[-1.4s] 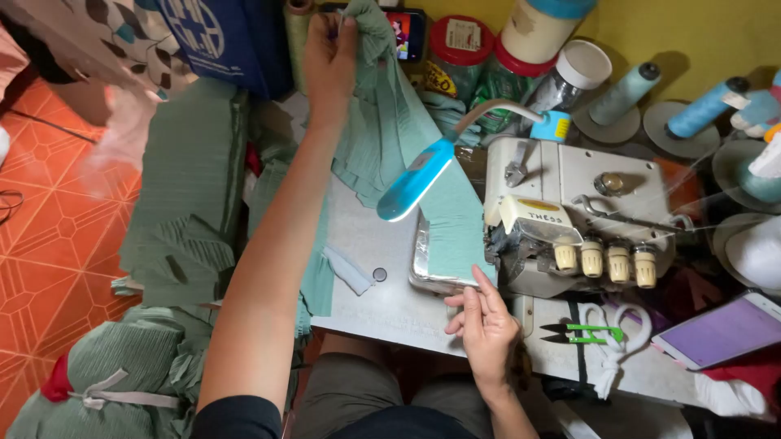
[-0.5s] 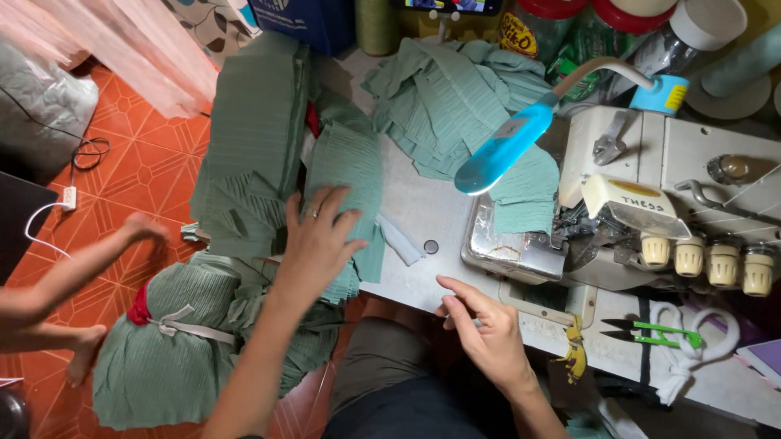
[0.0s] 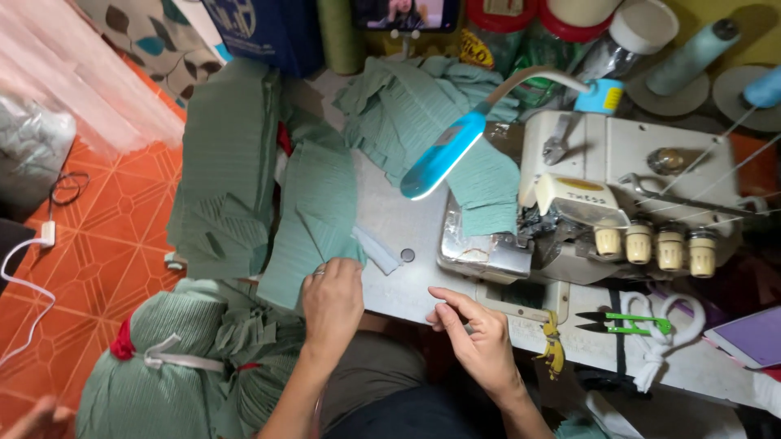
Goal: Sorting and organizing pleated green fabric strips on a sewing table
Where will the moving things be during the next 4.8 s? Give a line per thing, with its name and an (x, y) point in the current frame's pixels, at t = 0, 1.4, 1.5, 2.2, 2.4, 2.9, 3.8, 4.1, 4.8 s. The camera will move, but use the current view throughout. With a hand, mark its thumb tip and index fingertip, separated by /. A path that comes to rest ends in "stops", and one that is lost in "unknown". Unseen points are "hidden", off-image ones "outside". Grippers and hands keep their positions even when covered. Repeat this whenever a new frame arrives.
blue gooseneck LED lamp: (443, 155) (443, 155) (443, 155) (443, 155) (443, 155) (443, 155) (443, 155) (443, 155) (448, 134)
pleated green fabric strip: (320, 207) (508, 286) (507, 286) (488, 281) (488, 268) (486, 247) (494, 199) (490, 182) (486, 171)
left hand: (355, 273)/(360, 270) (503, 231)/(496, 236) (503, 230)/(498, 235) (503, 246)/(511, 199) (505, 220)/(511, 172) (487, 146)/(483, 120) (491, 238)/(496, 186) (489, 205)/(492, 148) (460, 135)/(455, 59)
right hand: (440, 308)/(432, 289) (479, 323)/(465, 302) (481, 324)/(468, 301) (475, 328)/(475, 308) (476, 327)/(478, 304) (486, 324)/(518, 295) (503, 284)/(507, 259) (505, 278)/(509, 249) (484, 301)/(482, 271)

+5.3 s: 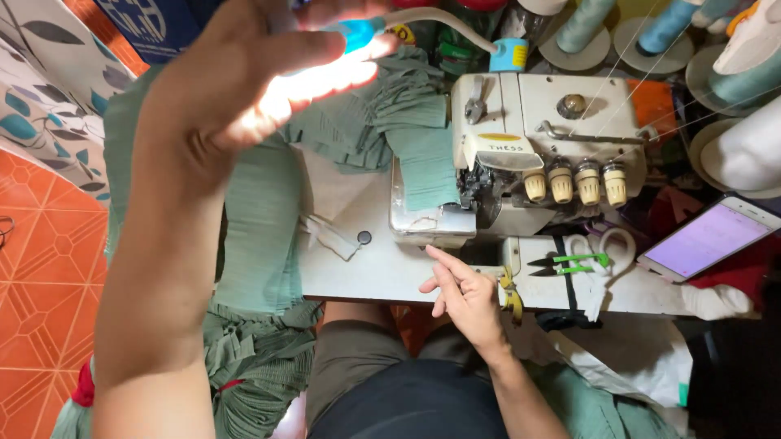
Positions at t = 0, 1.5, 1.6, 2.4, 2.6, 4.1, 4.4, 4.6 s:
pleated green fabric strip: (262, 213) (262, 213) (262, 213) (284, 188) (307, 212) (442, 262) (438, 272) (440, 270)
left hand: (340, 51)/(331, 16) (230, 272)/(218, 262) (236, 270)/(229, 269) (320, 247)/(319, 242) (358, 296)/(371, 297) (455, 220)/(449, 211) (456, 212)/(450, 205) (449, 206)/(448, 207)
right hand: (437, 269)/(428, 248) (394, 319)/(379, 307) (394, 319)/(380, 307) (295, 180)/(284, 205) (291, 173)/(284, 164) (443, 283)/(433, 274) (435, 300)/(422, 288) (440, 298)/(428, 283)

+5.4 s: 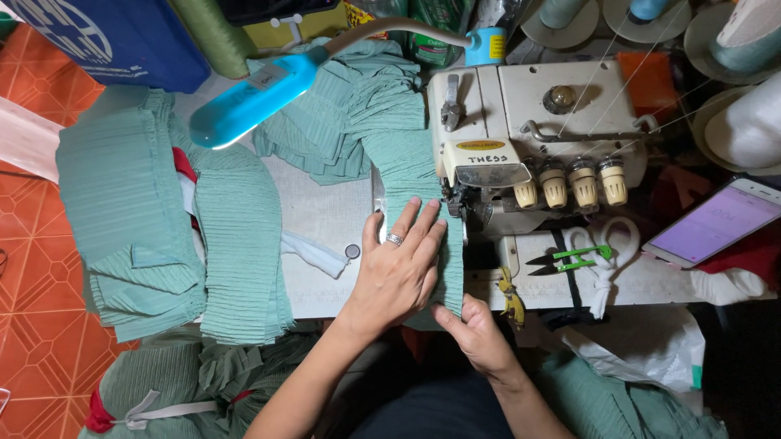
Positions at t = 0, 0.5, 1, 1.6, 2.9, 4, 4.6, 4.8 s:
pleated green fabric strip: (445, 274) (434, 281) (423, 249) (418, 211) (330, 131) (339, 139) stops
pleated green fabric strip: (240, 240) (240, 240) (240, 240) (240, 240) (240, 240) (240, 240) (254, 235) (345, 261)
left hand: (432, 263)/(442, 221) (435, 241)/(441, 195) (433, 187)/(425, 137) (394, 103)/(377, 99) (191, 9)/outside (195, 309)/(187, 311) (410, 339)/(428, 341) (393, 347)/(424, 337)
right hand: (434, 309)/(426, 299) (434, 315)/(430, 297) (434, 313)/(440, 286) (437, 309)/(453, 274) (438, 249)/(441, 218) (354, 302)/(345, 288) (393, 347)/(383, 341) (423, 400)/(426, 362)

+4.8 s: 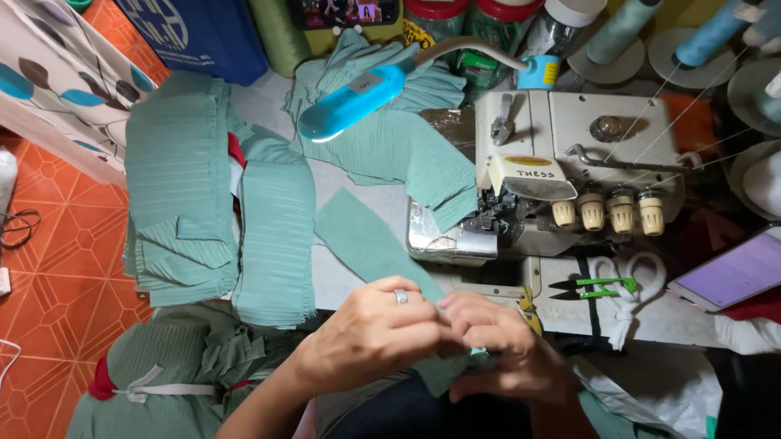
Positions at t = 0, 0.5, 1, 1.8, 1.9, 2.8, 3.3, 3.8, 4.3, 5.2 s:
pleated green fabric strip: (384, 259) (443, 284) (455, 302) (452, 277) (452, 267) (451, 218) (451, 207) (444, 157) (438, 146) (441, 137)
pleated green fabric strip: (276, 232) (276, 232) (276, 232) (276, 232) (276, 232) (276, 232) (276, 232) (276, 232) (276, 232) (263, 212)
left hand: (433, 341)/(459, 338) (466, 220)/(467, 219) (462, 277)/(471, 249) (465, 228)/(472, 177) (464, 217)/(466, 165) (467, 289)/(467, 247) (455, 233)/(456, 176) (449, 168)/(443, 120) (410, 135)/(412, 114) (293, 263)/(308, 246)
right hand: (450, 399)/(454, 365) (454, 303)/(453, 280) (450, 324)/(442, 314) (443, 354)/(434, 343) (444, 354)/(434, 339) (460, 310)/(486, 278) (463, 288)/(477, 260) (474, 257)/(469, 235) (456, 265)/(472, 226) (355, 230)/(326, 240)

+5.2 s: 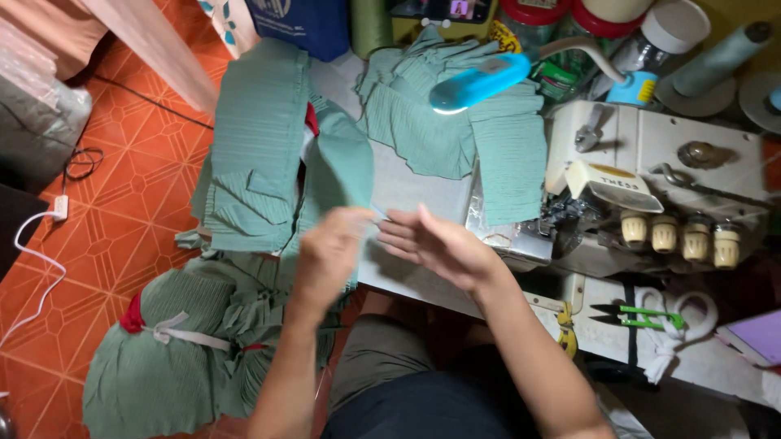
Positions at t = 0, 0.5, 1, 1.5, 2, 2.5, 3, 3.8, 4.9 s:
pleated green fabric strip: (339, 177) (382, 234) (455, 253) (492, 269) (497, 307) (498, 308) (491, 281) (500, 230) (484, 138)
left hand: (355, 230)/(372, 216) (434, 331)/(441, 330) (462, 374)/(471, 378) (493, 345)/(507, 316) (521, 302)/(529, 257) (531, 281)/(541, 243) (529, 234)/(535, 194) (518, 132)/(502, 111) (403, 4)/(407, 5)
right hand: (419, 210)/(384, 216) (329, 163)/(334, 166) (444, 163)/(480, 167) (519, 287)/(506, 266) (486, 352)/(473, 338) (481, 349)/(478, 331) (481, 337)/(485, 320) (503, 312)/(526, 288) (520, 260)/(530, 234)

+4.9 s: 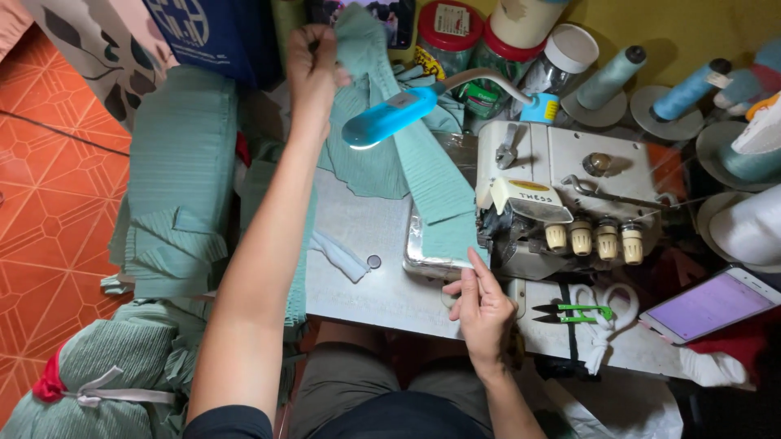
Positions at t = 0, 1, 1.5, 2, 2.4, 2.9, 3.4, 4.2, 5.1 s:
pleated green fabric strip: (262, 201) (275, 220) (441, 373) (449, 307) (466, 301) (455, 296) (452, 263) (450, 219) (417, 167)
left hand: (327, 35)/(331, 36) (276, 259)/(281, 253) (443, 336)/(413, 341) (465, 257)/(474, 256) (461, 293)/(474, 261) (470, 254)/(476, 214) (466, 190)/(463, 154) (406, 93)/(390, 96) (306, 74)/(288, 46)
right hand: (465, 275)/(471, 249) (357, 315)/(380, 256) (434, 412)/(418, 366) (434, 337)/(434, 329) (446, 334)/(446, 329) (448, 335)/(450, 313) (447, 328)/(456, 307) (462, 321)/(482, 295) (455, 277)/(475, 242)

